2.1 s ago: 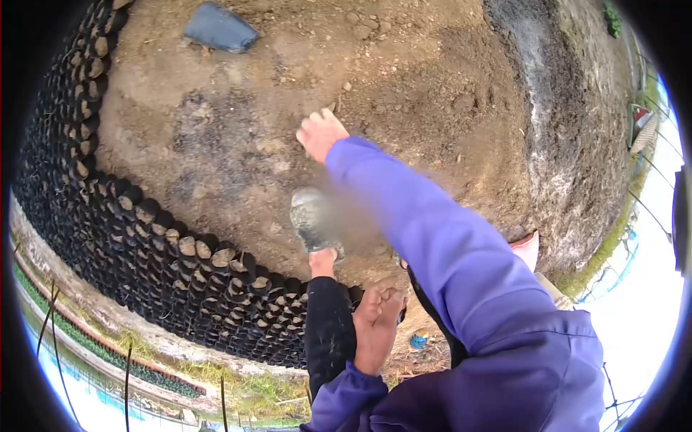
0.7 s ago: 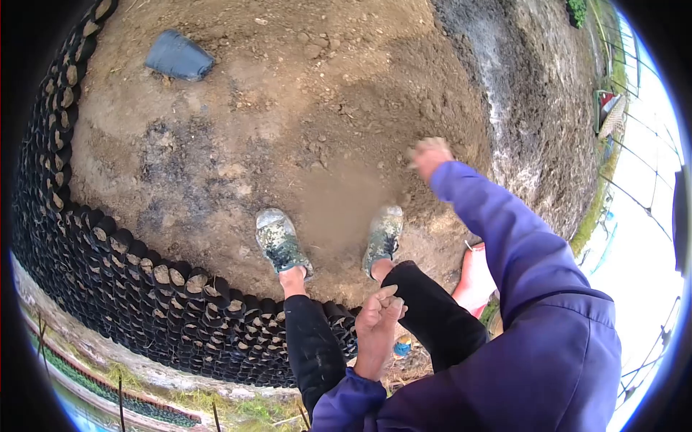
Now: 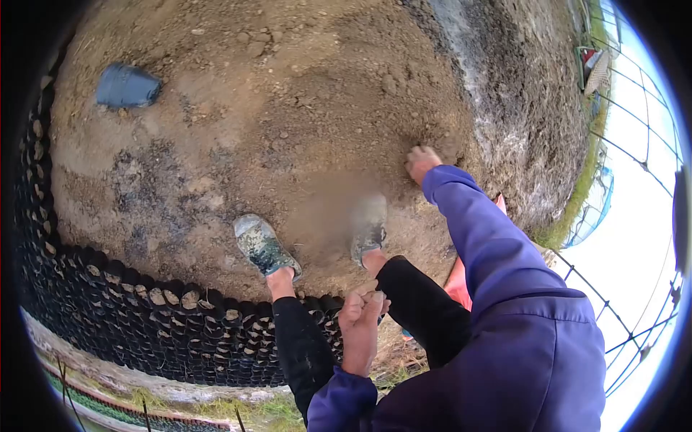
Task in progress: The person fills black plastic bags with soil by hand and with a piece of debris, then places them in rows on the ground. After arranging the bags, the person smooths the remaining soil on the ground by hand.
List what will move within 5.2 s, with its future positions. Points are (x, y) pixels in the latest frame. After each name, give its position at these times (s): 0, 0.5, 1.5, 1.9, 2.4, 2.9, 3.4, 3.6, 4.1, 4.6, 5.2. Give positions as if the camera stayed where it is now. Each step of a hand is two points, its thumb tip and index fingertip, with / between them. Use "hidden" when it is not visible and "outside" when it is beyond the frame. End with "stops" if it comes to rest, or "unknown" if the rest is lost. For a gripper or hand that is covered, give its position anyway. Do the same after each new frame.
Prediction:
stack of black plastic bags: (128, 86) (128, 86) (128, 86) (132, 90) (132, 125) (128, 102) (117, 73) (117, 73) (117, 73) (162, 72) (174, 79)
flat white debris scoop: hidden hidden (232, 30) (89, 60) (84, 55) (80, 52) outside outside outside (238, 41) (256, 34)
left hand: (379, 296)/(376, 284) (351, 293)/(353, 283) (121, 90)/(100, 92) (120, 99)/(115, 84) (127, 135)/(127, 115) (132, 119)/(133, 101) (131, 31)/(119, 25) outside/(142, 6) (174, 5)/(178, 11) (135, 81)/(139, 78) (143, 78)/(142, 79)
right hand: (416, 173)/(416, 166) (266, 123)/(261, 115) (241, 23)/(226, 23) (91, 59)/(90, 62) (217, 31)/(215, 26) (80, 49)/(79, 45) outside outside outside (245, 29)/(241, 21) (262, 27)/(255, 24)

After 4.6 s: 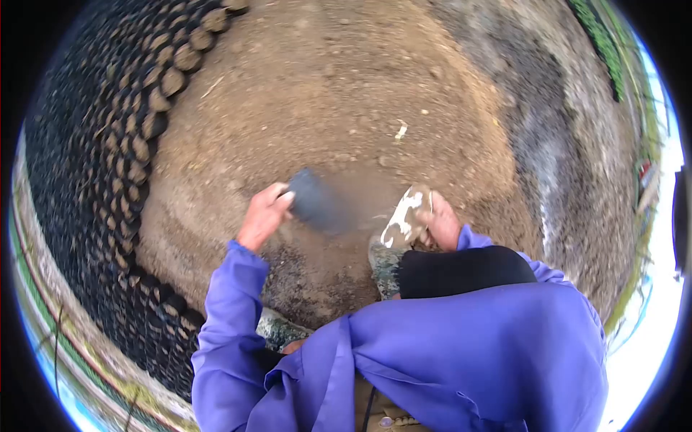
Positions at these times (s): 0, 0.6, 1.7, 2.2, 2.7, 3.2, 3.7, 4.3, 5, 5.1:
stack of black plastic bags: (322, 204) (331, 214) (327, 212) (327, 212) (327, 212) (327, 212) (327, 212) (327, 212) (329, 210) (333, 213)
flat white debris scoop: (407, 218) (412, 199) (345, 129) (391, 216) (389, 177) (371, 166) (282, 148) (378, 209) (380, 169) (381, 174)
black plastic nursery bag: hidden (302, 181) (267, 164) (141, 262) (134, 265) stops
black plastic nursery bag: hidden hidden hidden hidden hidden (277, 184) (266, 166) (147, 238) (139, 247) (139, 247)
left hand: (291, 198)/(292, 191) (299, 197)/(294, 193) (282, 184)/(275, 186) (156, 257)/(151, 266) (155, 232)/(142, 229) (281, 190)/(279, 186) (280, 184)/(275, 182) (165, 239)/(156, 244) (292, 211)/(292, 201) (295, 204)/(295, 200)
right hand: (416, 210)/(410, 194) (420, 196)/(412, 185) (357, 127)/(351, 116) (401, 211)/(396, 209) (409, 174)/(400, 171) (382, 166)/(372, 146) (304, 142)/(287, 124) (391, 205)/(383, 203) (393, 162)/(385, 163) (394, 165)/(385, 165)

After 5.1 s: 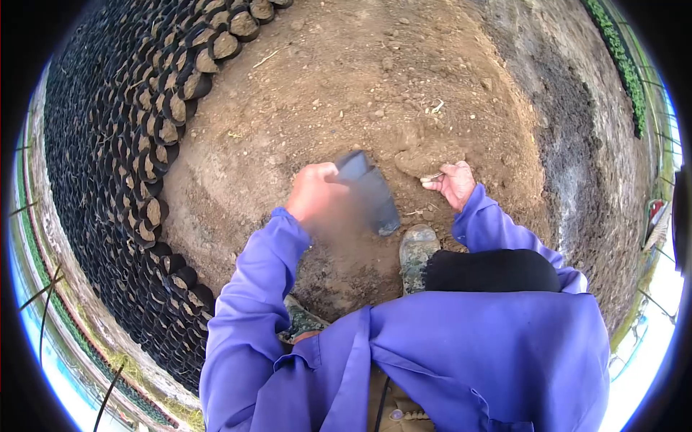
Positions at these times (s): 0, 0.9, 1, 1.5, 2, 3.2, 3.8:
flat white debris scoop: (426, 171) (380, 118) (389, 134) (425, 145) (418, 137) (395, 142) (432, 148)
black plastic nursery bag: (350, 167) (325, 144) (301, 140) (166, 189) (162, 193) (162, 193) hidden
black plastic nursery bag: hidden hidden hidden hidden hidden (255, 142) (167, 171)
left hand: (342, 185)/(342, 182) (323, 161)/(318, 156) (300, 160)/(294, 156) (175, 194)/(163, 195) (343, 196)/(345, 191) (264, 162)/(258, 159) (255, 174)/(240, 158)
right hand: (440, 164)/(431, 163) (396, 118)/(392, 98) (408, 132)/(403, 112) (440, 149)/(430, 144) (440, 136)/(440, 135) (414, 139)/(406, 125) (449, 145)/(446, 145)

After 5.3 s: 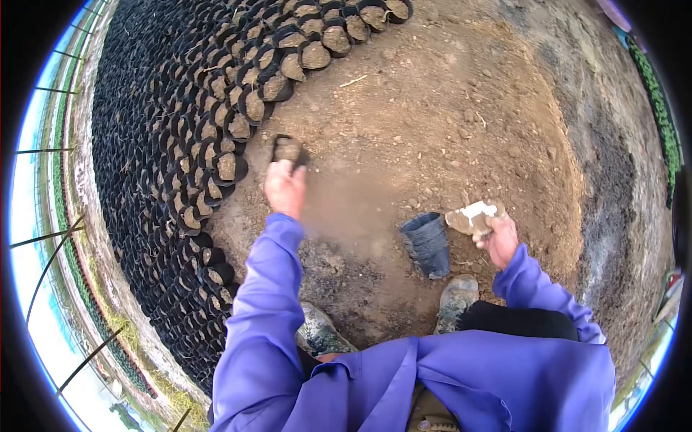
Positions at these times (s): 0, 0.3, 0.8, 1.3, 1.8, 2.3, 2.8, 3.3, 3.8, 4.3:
flat white debris scoop: (474, 217) (486, 188) (490, 204) (444, 156) (475, 194) (500, 185) (494, 190) (457, 147) (485, 178) (479, 171)
black plastic nursery bag: (288, 152) (251, 144) (274, 138) (274, 138) (274, 138) (274, 138) hidden hidden hidden hidden
black plastic nursery bag: hidden hidden (478, 214) (480, 154) (368, 143) (348, 95) stops
black plastic nursery bag: hidden hidden hidden hidden hidden hidden (431, 198) (429, 157) (396, 140) (296, 107)
left hand: (301, 168)/(292, 166) (260, 153)/(250, 147) (403, 204)/(406, 208) (406, 187)/(406, 185) (354, 170)/(346, 164) (348, 174)/(342, 156) (407, 204)/(407, 201) (417, 179)/(416, 176) (388, 167)/(385, 162) (305, 122)/(292, 105)
right hand: (489, 219)/(482, 205) (497, 192)/(493, 189) (502, 198)/(497, 190) (461, 164)/(449, 142) (492, 196)/(488, 182) (521, 186)/(516, 180) (503, 202)/(503, 199) (468, 156)/(460, 128) (498, 181)/(495, 165) (494, 178)/(487, 175)

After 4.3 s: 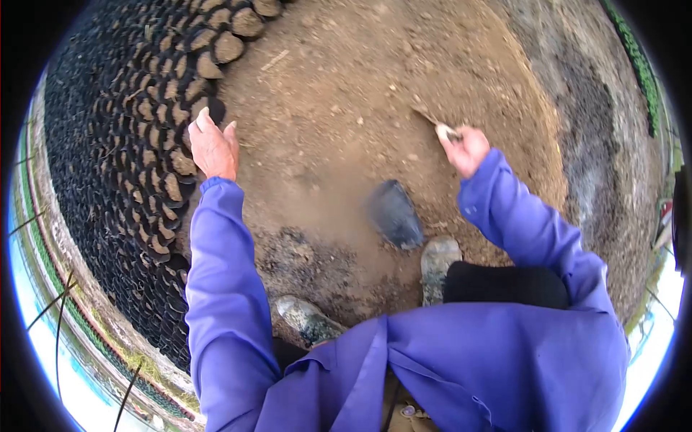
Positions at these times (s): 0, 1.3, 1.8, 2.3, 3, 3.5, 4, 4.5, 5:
flat white debris scoop: (435, 123) (425, 95) (461, 161) (468, 129) (393, 109) (434, 152) (456, 112) (452, 121) (430, 118)
black plastic nursery bag: hidden (355, 127) (222, 86) (222, 89) (222, 89) (222, 89) (222, 89) hidden hidden
black plastic nursery bag: hidden hidden hidden (376, 188) (360, 125) (299, 75) (239, 61) stops
left hand: (228, 122)/(209, 110) (361, 148)/(357, 145) (235, 100)/(225, 97) (362, 202)/(366, 200) (365, 153)/(362, 150) (308, 99)/(299, 92) (346, 174)/(346, 160) (340, 149)/(336, 138) (345, 155)/(347, 152)
right hand: (454, 128)/(446, 126) (444, 97)/(440, 73) (476, 166)/(468, 158) (480, 125)/(483, 128) (421, 107)/(397, 78) (452, 150)/(441, 139) (470, 108)/(465, 107) (462, 108)/(452, 89) (443, 113)/(433, 86)

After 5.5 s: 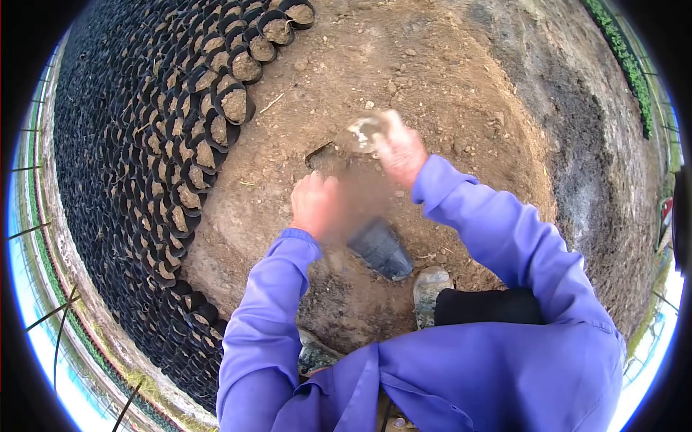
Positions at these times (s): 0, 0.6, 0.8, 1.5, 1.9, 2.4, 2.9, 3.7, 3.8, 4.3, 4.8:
flat white debris scoop: (369, 132) (424, 177) (438, 138) (442, 151) (432, 172) (371, 166) (421, 170) (439, 135) (441, 137) (388, 127) (416, 135)
black plastic nursery bag: (325, 160) (254, 85) (257, 84) (257, 86) (257, 86) (257, 86) (257, 86) hidden hidden hidden hidden
black plastic nursery bag: hidden hidden hidden hidden (338, 216) (345, 171) (338, 108) (274, 64) stops
black plastic nursery bag: hidden hidden hidden hidden hidden hidden hidden (368, 237) (360, 233) (341, 149) (340, 135)
left hand: (334, 189)/(327, 185) (274, 99)/(264, 96) (271, 95)/(255, 84) (365, 177)/(364, 168) (328, 217)/(333, 217) (352, 196)/(346, 195) (342, 136)/(339, 131) (360, 253)/(359, 251) (351, 244)/(350, 243) (349, 177)/(350, 169) (346, 159)/(341, 151)
right hand: (378, 135)/(368, 114) (437, 172)/(429, 166) (451, 136)/(447, 135) (453, 138)/(455, 141) (446, 172)/(443, 163) (392, 157)/(382, 139) (438, 166)/(429, 154) (454, 128)/(451, 127) (458, 127)/(453, 128) (397, 126)/(384, 110) (432, 134)/(428, 121)

